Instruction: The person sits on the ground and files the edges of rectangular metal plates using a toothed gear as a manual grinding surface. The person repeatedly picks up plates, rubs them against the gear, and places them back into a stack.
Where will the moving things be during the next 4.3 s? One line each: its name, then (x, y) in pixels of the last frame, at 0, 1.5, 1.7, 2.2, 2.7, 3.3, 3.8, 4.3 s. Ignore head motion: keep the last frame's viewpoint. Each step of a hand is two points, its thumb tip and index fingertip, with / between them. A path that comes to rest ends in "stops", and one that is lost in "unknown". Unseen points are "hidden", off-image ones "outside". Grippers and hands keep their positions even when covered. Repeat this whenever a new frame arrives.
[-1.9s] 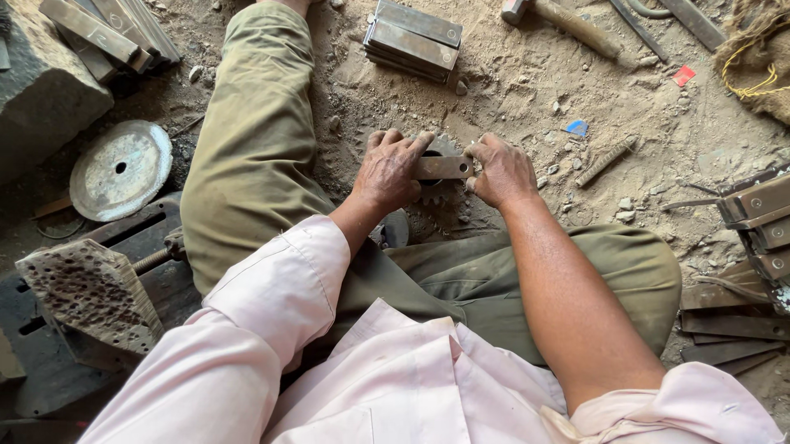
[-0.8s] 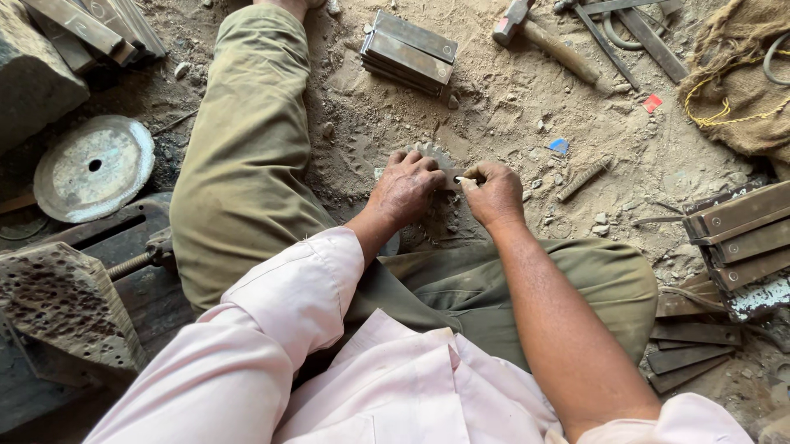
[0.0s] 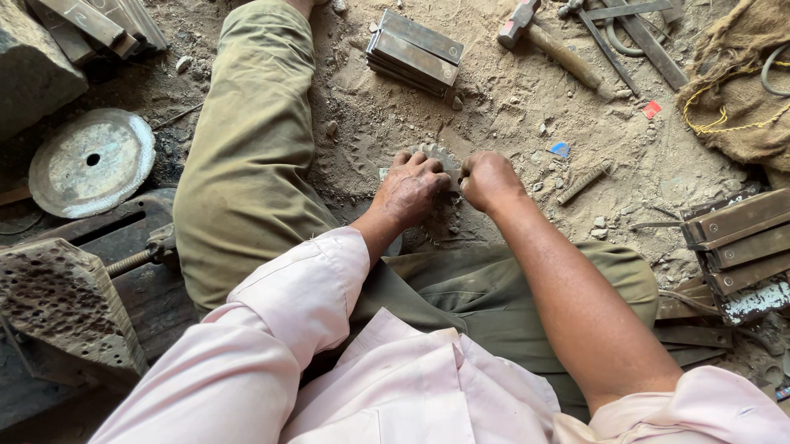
flat metal plate with a hole: (425, 178) (425, 177) (426, 177) (429, 178) (434, 174) (313, 79) (328, 63) (346, 76)
plain rectangular metal plate: hidden hidden hidden hidden hidden (420, 180) (420, 30) (432, 32)
left hand: (432, 190)/(446, 184) (430, 190)/(447, 182) (431, 188)/(447, 182) (433, 194)/(449, 183) (433, 183)/(450, 178) (321, 102)/(313, 82) (336, 87)/(326, 67) (353, 99)/(345, 81)
right hand: (472, 183)/(464, 184) (465, 181)/(462, 184) (464, 182)/(462, 179) (472, 177)/(467, 186) (533, 165)/(531, 155) (427, 194)/(420, 167) (429, 59)/(430, 37) (478, 65)/(492, 37)

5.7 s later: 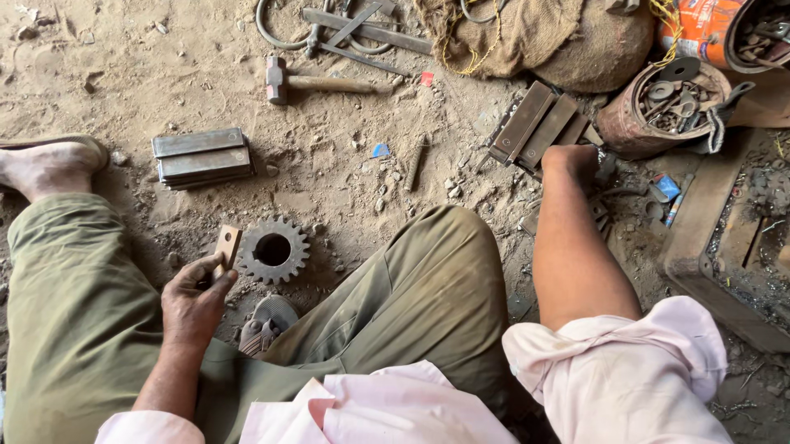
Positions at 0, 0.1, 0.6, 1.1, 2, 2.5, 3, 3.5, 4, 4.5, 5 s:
flat metal plate with a hole: (223, 258) (226, 256) (200, 254) (177, 255) (270, 259) (276, 259) (266, 259) stops
plain rectangular metal plate: hidden hidden (559, 154) (266, 224) (275, 260) hidden hidden hidden hidden hidden hidden
left hand: (233, 274)/(224, 257) (234, 273)/(225, 257) (212, 272)/(203, 256) (193, 270)/(178, 258) (276, 279)/(282, 253) (260, 281)/(256, 231) (221, 298)/(187, 268) (226, 296)/(194, 265) (244, 283)/(234, 263) stops
right hand: (560, 156)/(573, 160) (562, 154)/(576, 158) (551, 158)/(559, 161) (291, 233)/(287, 223) (313, 261)/(301, 228) (313, 261)/(305, 241) (317, 263)/(317, 245) (314, 263)/(314, 245) (312, 252)/(302, 236) (306, 258)/(296, 239) (307, 261)/(297, 243)

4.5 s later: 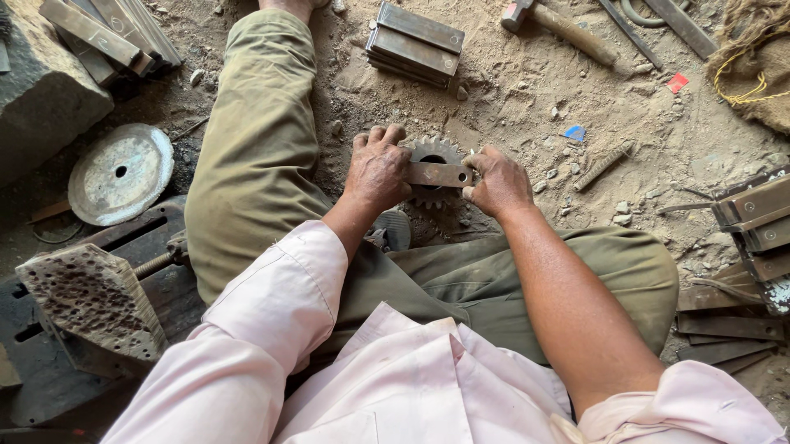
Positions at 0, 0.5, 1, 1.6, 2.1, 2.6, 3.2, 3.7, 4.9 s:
small white chalk piece: (473, 153) (472, 152) hidden hidden hidden hidden hidden hidden (493, 148)
left hand: (405, 186)/(406, 162) (405, 190)/(408, 162) (388, 200)/(364, 146) (381, 195)/(361, 146) (382, 194)/(364, 147) (382, 195)/(365, 149) (377, 188)/(366, 146) (375, 184)/(367, 144) (415, 192)/(424, 154)
right hand: (463, 195)/(465, 171) (461, 198)/(462, 176) (463, 213)/(473, 184) (469, 206)/(471, 189) (471, 201)/(470, 186) (472, 201)/(471, 187) (476, 198)/(473, 186) (475, 196)/(473, 185) (478, 186)/(478, 168)

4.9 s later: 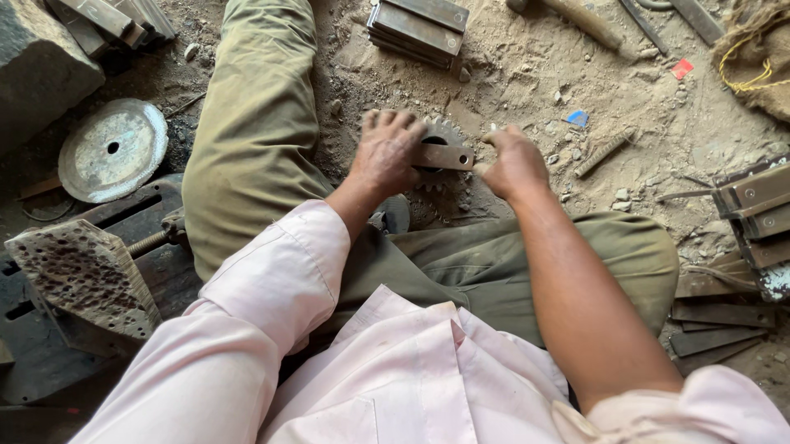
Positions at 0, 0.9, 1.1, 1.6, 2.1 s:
small white chalk piece: (494, 128) (469, 159) (468, 160) hidden hidden
left hand: (414, 170)/(424, 132) (437, 166)/(451, 158) stops
right hand: (478, 167)/(478, 148) (471, 161)/(472, 162) (469, 163)/(470, 162) (481, 156)/(476, 158) (475, 159)/(474, 165)

